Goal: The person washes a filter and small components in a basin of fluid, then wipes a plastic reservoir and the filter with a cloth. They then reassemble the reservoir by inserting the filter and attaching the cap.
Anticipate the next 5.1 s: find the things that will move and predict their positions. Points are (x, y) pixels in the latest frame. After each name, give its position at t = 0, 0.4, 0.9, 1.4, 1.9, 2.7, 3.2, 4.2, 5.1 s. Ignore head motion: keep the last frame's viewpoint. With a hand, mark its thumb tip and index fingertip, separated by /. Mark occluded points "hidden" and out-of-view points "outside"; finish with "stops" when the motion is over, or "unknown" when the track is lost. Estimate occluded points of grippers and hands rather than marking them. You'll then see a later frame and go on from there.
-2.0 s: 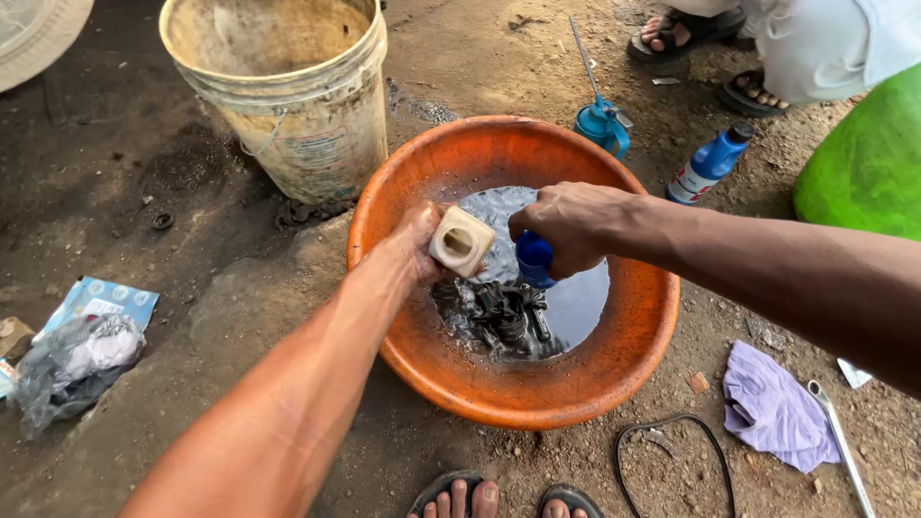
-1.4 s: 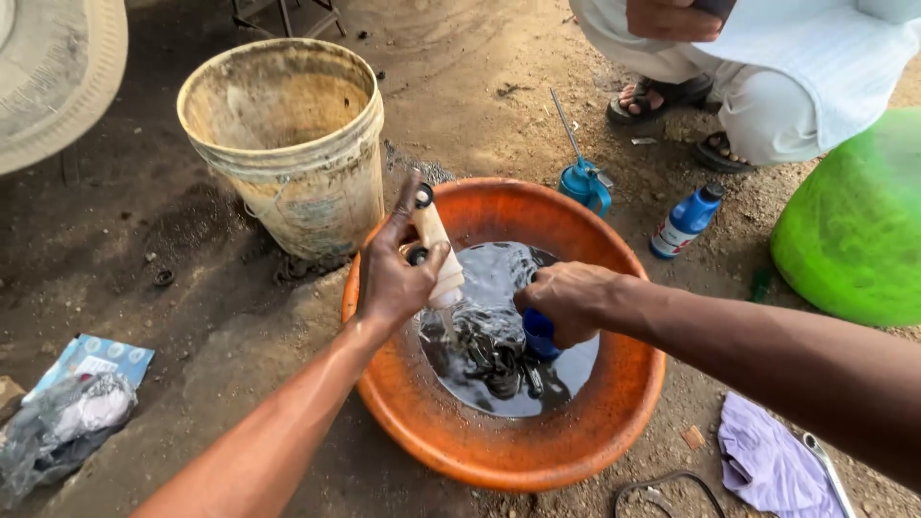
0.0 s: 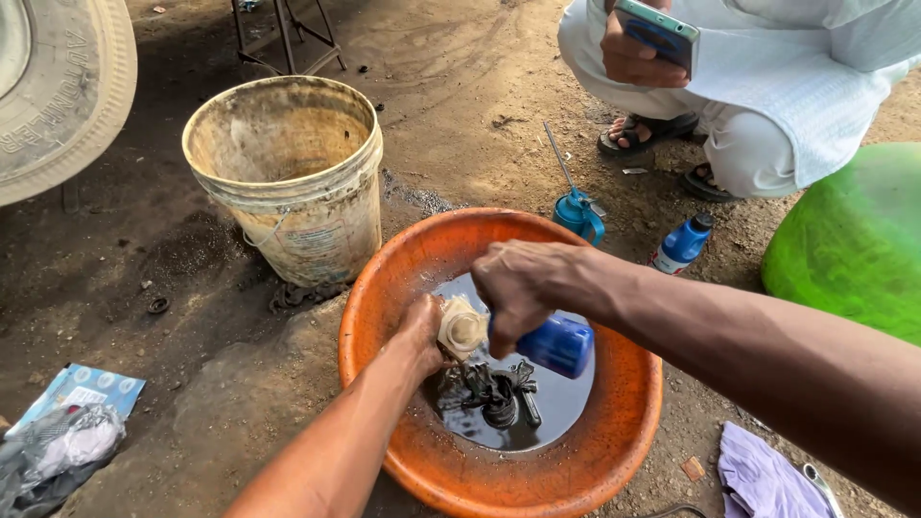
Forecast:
cream plastic reservoir: (462, 328) (452, 315) (446, 294) (435, 270) (462, 267) (470, 273) (451, 263) (465, 278) (460, 279)
blue ribbed cut-off bottle: (553, 344) (515, 323) (539, 317) (536, 329) (532, 330) (532, 330) (523, 330) (545, 312) (549, 316)
left hand: (447, 304)/(456, 301) (439, 281)/(460, 289) (456, 276)/(454, 275) (474, 275)/(410, 233) (492, 288)/(460, 249) (483, 291)/(460, 250) (482, 272)/(439, 236) (485, 303)/(471, 269) (469, 285)/(455, 271)
right hand: (506, 342)/(525, 321) (525, 328)/(529, 320) (541, 327)/(554, 311) (539, 347)/(552, 326) (533, 347)/(542, 324) (531, 341)/(548, 327) (526, 340)/(534, 322) (479, 313)/(495, 296) (526, 315)/(547, 300)

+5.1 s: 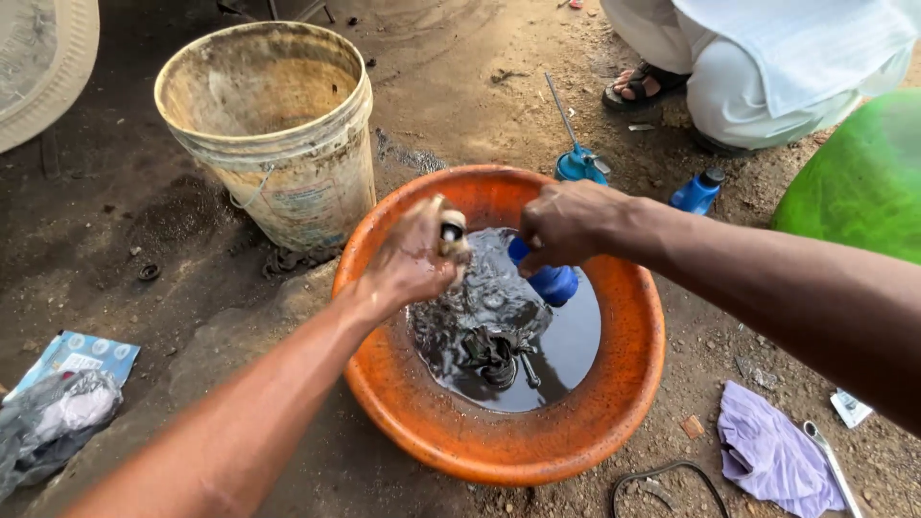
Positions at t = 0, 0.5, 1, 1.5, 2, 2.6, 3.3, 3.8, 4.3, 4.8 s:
cream plastic reservoir: (450, 235) (446, 220) (298, 241) (209, 373) (203, 356) stops
blue ribbed cut-off bottle: (545, 273) (551, 275) (551, 281) (537, 302) (544, 303) (518, 318) (445, 298) (447, 312) (460, 254) (460, 254)
left hand: (462, 242)/(447, 228) (473, 249)/(445, 205) (264, 205)/(274, 199) (164, 351)/(183, 355) (174, 327)/(120, 338) (464, 287)/(448, 253) (459, 291)/(437, 267) (438, 312)/(447, 285) (494, 367)/(486, 351) (481, 338)/(475, 328)
right hand: (521, 273)/(543, 257) (534, 276)/(546, 264) (527, 284)/(541, 266) (518, 301)/(531, 284) (521, 301)/(538, 288) (487, 290)/(510, 274) (554, 318)/(544, 286) (542, 312)/(543, 291) (548, 329)/(533, 312) (541, 343)/(531, 307)

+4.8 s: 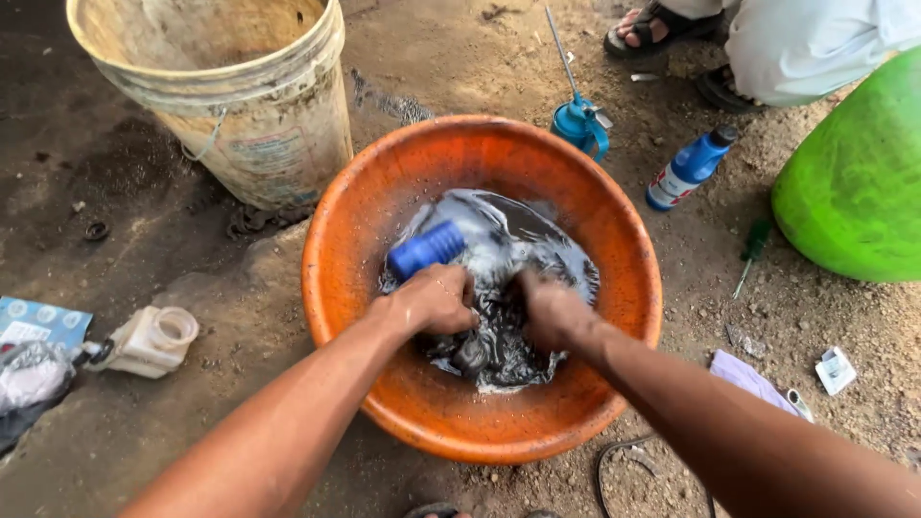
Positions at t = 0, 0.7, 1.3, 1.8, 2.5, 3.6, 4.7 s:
black round reservoir cap: hidden hidden hidden (466, 306) (461, 299) (442, 305) hidden
left hand: (467, 317)/(461, 306) (463, 326)/(454, 316) (499, 279)/(483, 284) (459, 288)/(458, 289) (463, 297)/(473, 292) (457, 301)/(460, 297) (482, 288)/(478, 278)
right hand: (532, 323)/(522, 283) (530, 321)/(525, 305) (521, 309)/(503, 286) (512, 298)/(531, 289) (504, 281)/(493, 276) (511, 280)/(519, 301) (496, 297)/(493, 278)

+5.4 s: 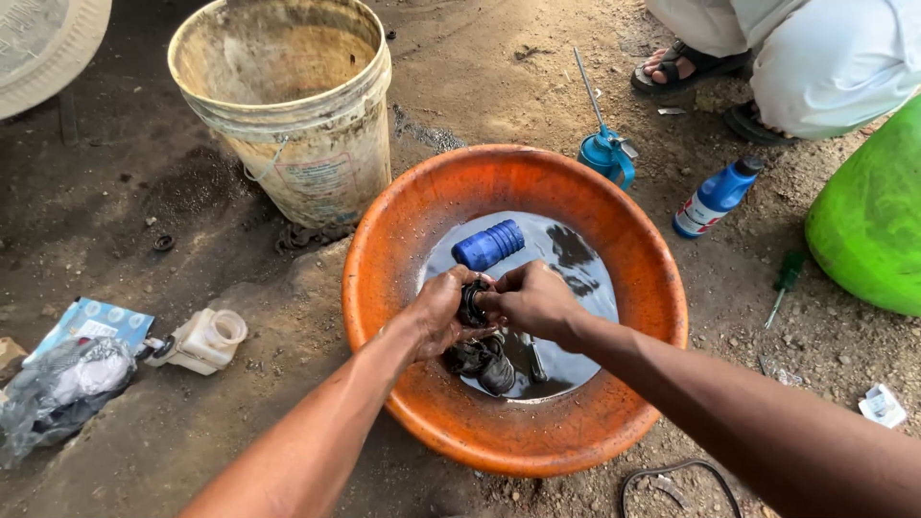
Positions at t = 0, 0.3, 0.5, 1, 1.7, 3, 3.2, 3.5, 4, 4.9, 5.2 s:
black round reservoir cap: (473, 304) (473, 307) (470, 304) (470, 299) (477, 305) (497, 279) (517, 293) (517, 287) (337, 248) (307, 291) (307, 291)
left hand: (469, 273)/(497, 287) (473, 278)/(504, 291) (462, 276)/(496, 285) (463, 268)/(490, 279) (453, 267)/(486, 287) (475, 299)/(485, 271) (478, 273)/(476, 281) (479, 270)/(470, 283) (319, 224)/(336, 223) (415, 264)/(411, 255) (522, 343)/(509, 301)
right hand: (480, 302)/(491, 307) (493, 313)/(476, 302) (499, 314)/(477, 296) (480, 336)/(466, 334) (489, 293)/(478, 290) (505, 313)/(502, 248) (510, 320)/(520, 265) (509, 322)/(524, 268) (520, 328)/(520, 293) (547, 302)/(530, 263) (545, 323)/(530, 306)

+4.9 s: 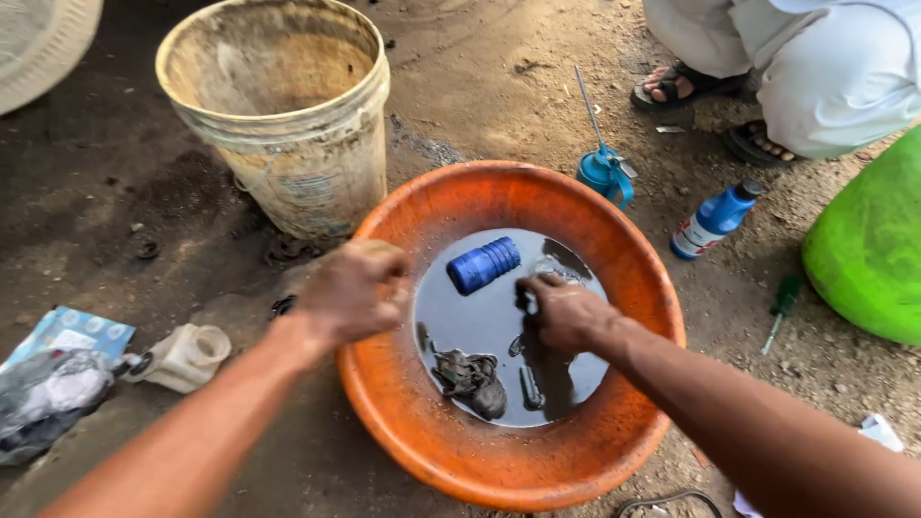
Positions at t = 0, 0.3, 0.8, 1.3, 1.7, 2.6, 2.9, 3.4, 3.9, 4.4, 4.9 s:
dark soaked rag: (471, 381) (464, 379) (453, 374) (445, 391) (438, 406) (401, 327) stops
left hand: (402, 286)/(398, 276) (511, 366)/(499, 321) (466, 350)/(468, 337) (501, 373)/(497, 330) (450, 380)/(444, 368) (453, 348)/(467, 337) (438, 366)/(450, 366) (460, 349)/(467, 332) (462, 354)/(489, 350) (467, 374)/(472, 376) (450, 363)/(489, 327)
right hand: (537, 323)/(522, 282) (536, 344)/(522, 325) (555, 320)/(538, 311) (542, 391)/(509, 333) (543, 354)/(521, 338) (505, 349)/(481, 333) (531, 376)/(498, 350) (543, 377)/(532, 379) (532, 356)/(522, 353) (514, 359)/(509, 366) (536, 333)/(524, 334)

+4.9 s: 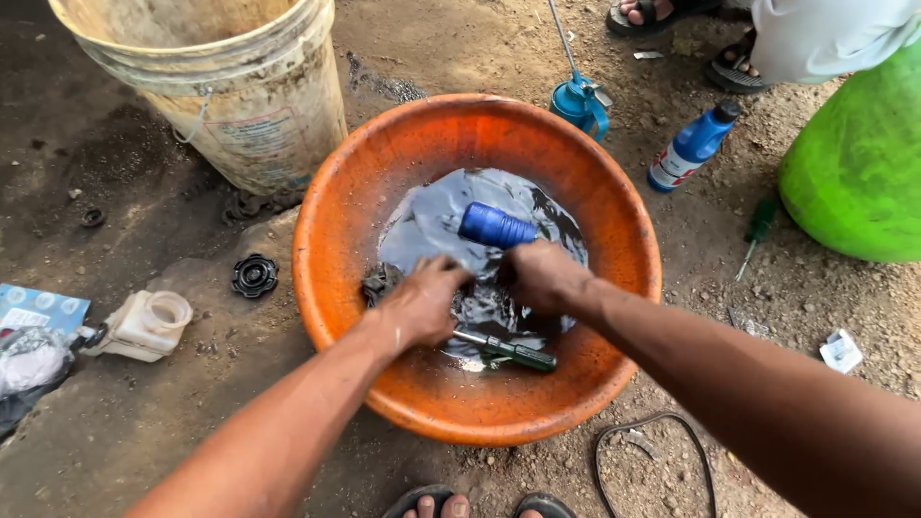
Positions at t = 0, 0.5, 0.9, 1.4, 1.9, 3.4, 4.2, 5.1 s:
left hand: (432, 316)/(472, 278) (474, 304)/(484, 227) (481, 274)/(477, 246) (478, 306)/(484, 284) (469, 332)/(482, 319) (404, 251)/(419, 214) (440, 322)/(454, 257) (453, 284)/(452, 257)
right hand: (521, 283)/(509, 284) (523, 242)/(489, 225) (520, 225)/(509, 222) (532, 293)/(514, 287) (530, 308)/(503, 303) (427, 319)/(432, 321) (506, 303)/(508, 295) (485, 277)/(458, 268)

